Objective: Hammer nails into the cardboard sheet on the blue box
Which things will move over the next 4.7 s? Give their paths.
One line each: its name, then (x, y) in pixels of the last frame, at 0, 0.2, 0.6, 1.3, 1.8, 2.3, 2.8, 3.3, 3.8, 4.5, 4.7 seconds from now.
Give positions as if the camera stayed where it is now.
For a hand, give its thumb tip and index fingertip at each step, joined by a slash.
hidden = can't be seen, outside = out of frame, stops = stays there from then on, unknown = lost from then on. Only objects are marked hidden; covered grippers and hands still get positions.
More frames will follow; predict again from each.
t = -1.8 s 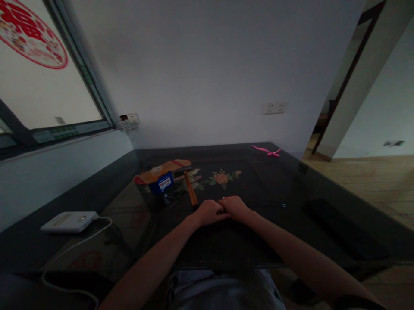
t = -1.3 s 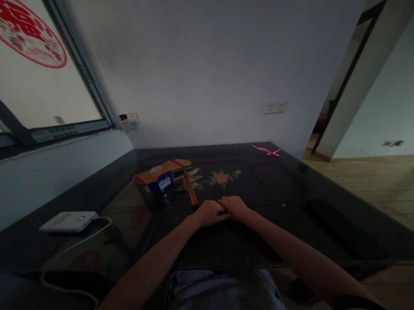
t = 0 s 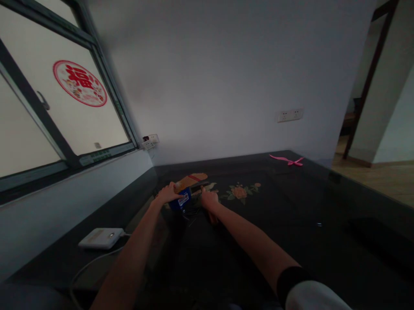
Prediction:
wooden-handled hammer: (208, 205) (207, 202) (216, 198) (274, 209) (283, 218) (283, 220) stops
brown cardboard sheet: (186, 185) (186, 183) (187, 182) (242, 186) (246, 192) (239, 192) stops
blue box: (181, 201) (181, 201) (182, 200) (230, 206) (236, 210) stops
right hand: (204, 198)/(203, 189) (203, 198)/(203, 187) (213, 199)/(211, 188) (272, 208)/(265, 197) (275, 210)/(270, 206) (275, 211)/(270, 207) stops

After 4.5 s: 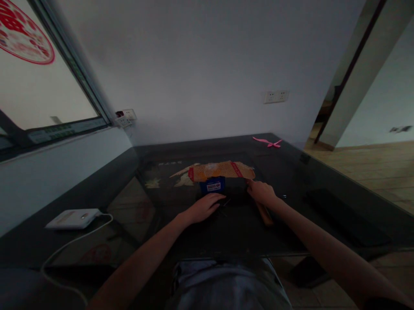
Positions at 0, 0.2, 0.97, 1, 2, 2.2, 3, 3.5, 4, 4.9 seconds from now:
wooden-handled hammer: (256, 195) (257, 195) (256, 195) (256, 195) (259, 203) (260, 202) (265, 182) stops
left hand: (219, 206)/(227, 198) (217, 206)/(225, 201) (210, 197)/(217, 196) (211, 198)/(217, 196) (221, 196)/(225, 197) (223, 197)/(226, 197) (198, 161)/(199, 159) stops
right hand: (249, 188)/(247, 183) (250, 188)/(247, 182) (249, 188)/(248, 184) (249, 188)/(248, 184) (249, 194)/(247, 184) (251, 194)/(248, 184) (265, 186)/(265, 183) stops

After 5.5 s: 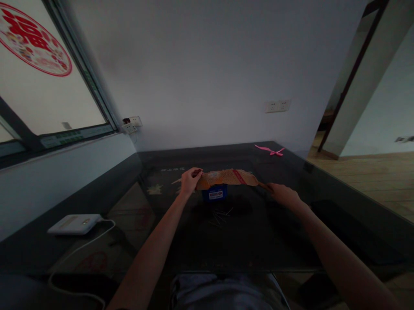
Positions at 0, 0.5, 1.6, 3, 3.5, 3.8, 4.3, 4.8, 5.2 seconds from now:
wooden-handled hammer: (269, 189) (270, 187) (227, 160) (220, 172) (224, 169) (224, 172) (241, 163) (245, 168) (244, 172)
left hand: (201, 173)/(202, 171) (202, 173)/(203, 172) (202, 174)/(203, 173) (203, 175)/(203, 174) (202, 175)/(203, 174) (203, 175)/(203, 174) (202, 175)/(203, 174) (199, 171)/(199, 165) (218, 213)/(221, 213)
right hand: (270, 193)/(267, 189) (272, 193)/(266, 187) (234, 173)/(236, 175) (226, 182)/(227, 183) (229, 182)/(230, 184) (230, 185)/(227, 183) (243, 175)/(240, 174) (246, 182)/(243, 179) (243, 186)/(242, 180)

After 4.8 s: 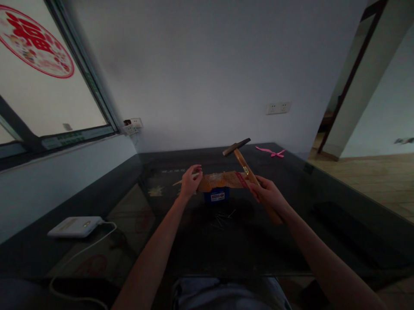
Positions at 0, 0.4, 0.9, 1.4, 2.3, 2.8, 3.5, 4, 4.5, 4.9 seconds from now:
wooden-handled hammer: (247, 170) (246, 173) (245, 176) (246, 175) (245, 174) (245, 176) (242, 177) (239, 178) (234, 172) (226, 173)
small metal nail: hidden hidden hidden (216, 217) (205, 179) (207, 170) (207, 173) stops
left hand: (200, 172)/(201, 167) (220, 215)/(224, 215) (213, 229)/(215, 226) (212, 222)/(216, 221) (206, 183)/(206, 180) (206, 170)/(206, 166) (206, 173)/(206, 167) (207, 174)/(206, 169) (207, 175)/(207, 173) (207, 176)/(207, 175)
right hand: (248, 184)/(245, 181) (245, 188)/(244, 182) (245, 190)/(242, 182) (244, 188)/(243, 184) (245, 188)/(243, 181) (244, 189)/(243, 185) (242, 191)/(240, 186) (240, 193)/(238, 187) (236, 187)/(232, 181) (233, 186)/(231, 185)

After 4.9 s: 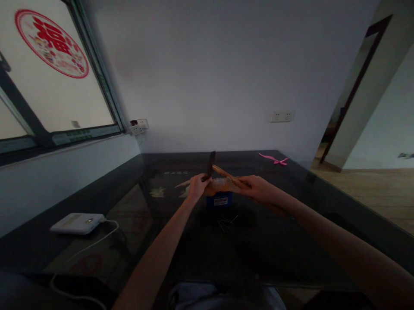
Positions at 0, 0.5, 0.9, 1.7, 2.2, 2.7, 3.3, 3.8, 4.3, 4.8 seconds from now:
wooden-handled hammer: (231, 177) (232, 174) (230, 174) (228, 179) (228, 179) (228, 177) (233, 175) (230, 179) (237, 180) (254, 180)
left hand: (211, 179)/(211, 178) (211, 180)/(211, 178) (208, 179)/(208, 178) (209, 179)/(207, 180) (208, 179)/(208, 179) (208, 180)/(207, 180) (210, 180)/(210, 178) (210, 180)/(210, 180) (210, 180)/(210, 179) (223, 205)/(228, 205)
right hand: (238, 191)/(235, 189) (239, 189)/(237, 189) (237, 189)/(236, 189) (237, 192)/(231, 187) (238, 195)/(231, 189) (238, 193)/(231, 187) (238, 188)/(238, 187) (239, 192)/(233, 188) (242, 195)/(237, 188) (254, 198)/(250, 189)

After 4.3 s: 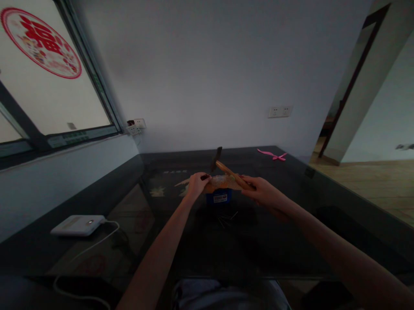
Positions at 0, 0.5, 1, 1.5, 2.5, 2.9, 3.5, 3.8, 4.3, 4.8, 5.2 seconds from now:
wooden-handled hammer: (236, 177) (253, 177) (254, 181) (254, 180) (252, 181) (251, 180) (237, 175) stops
small metal nail: hidden hidden hidden (226, 219) (214, 174) (213, 175) stops
left hand: (210, 178)/(210, 177) (223, 203)/(228, 202) (221, 227)/(223, 226) (223, 223)/(225, 221) (213, 173)/(212, 172) (213, 175)/(212, 174) stops
right hand: (242, 192)/(236, 185) (253, 195)/(250, 186) (254, 194)/(251, 188) (254, 194)/(251, 188) (252, 196)/(249, 189) (252, 196)/(249, 189) (242, 190)/(237, 186) stops

